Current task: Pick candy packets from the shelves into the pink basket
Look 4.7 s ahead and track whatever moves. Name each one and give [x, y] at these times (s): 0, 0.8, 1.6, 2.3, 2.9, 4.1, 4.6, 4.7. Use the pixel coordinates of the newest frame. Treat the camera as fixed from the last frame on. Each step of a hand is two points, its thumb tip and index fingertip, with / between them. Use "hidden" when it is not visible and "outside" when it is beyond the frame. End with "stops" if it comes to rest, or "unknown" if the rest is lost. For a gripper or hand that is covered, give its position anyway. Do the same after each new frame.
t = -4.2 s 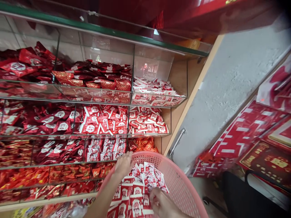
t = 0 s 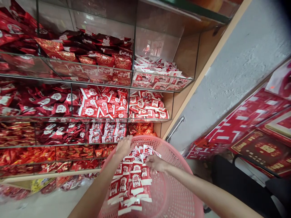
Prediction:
pink plastic basket: [151, 183] [149, 185] [148, 186] [148, 204] outside [122, 190] [118, 192] [117, 192]
red and white candy packet: [145, 174] [145, 174] [145, 177] [143, 199] outside [136, 189] [131, 191] [131, 191]
left hand: [133, 143]/[133, 138] [133, 143]/[133, 138] [131, 143]/[132, 139] [127, 152]/[127, 145] [110, 164]/[111, 164] [105, 152]/[101, 156] stops
right hand: [145, 165]/[146, 165] [149, 165]/[146, 164] [188, 183]/[185, 170] [196, 208]/[193, 188] outside/[176, 193] [161, 181]/[157, 167] [157, 184]/[157, 170] unknown

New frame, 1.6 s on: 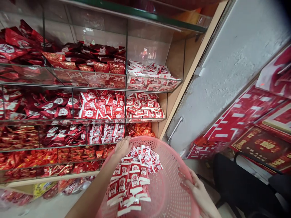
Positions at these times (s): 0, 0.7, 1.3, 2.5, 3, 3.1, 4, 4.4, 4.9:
pink plastic basket: [146, 183] [146, 199] [130, 213] [121, 187] [117, 189] [118, 190] [120, 193] [122, 193] [121, 196]
red and white candy packet: [144, 174] [141, 194] [142, 217] [135, 186] [130, 188] [130, 189] [132, 184] [132, 185] [135, 189]
left hand: [130, 143]/[131, 139] [125, 151]/[125, 145] [110, 163]/[111, 163] [105, 152]/[102, 156] [104, 151]/[101, 154] [103, 152]/[101, 155] [105, 150]/[103, 152] stops
right hand: [184, 177]/[181, 166] [190, 199]/[189, 183] [174, 211]/[173, 189] [159, 178]/[155, 164] [155, 180]/[155, 167] unknown

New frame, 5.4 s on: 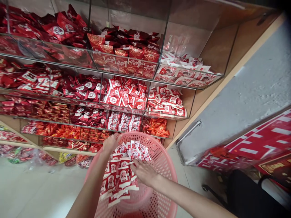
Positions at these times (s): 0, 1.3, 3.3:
pink plastic basket: [132, 179] [131, 175] [141, 178]
left hand: [121, 135]/[119, 138] [121, 134]/[119, 136] [128, 139]/[125, 134]

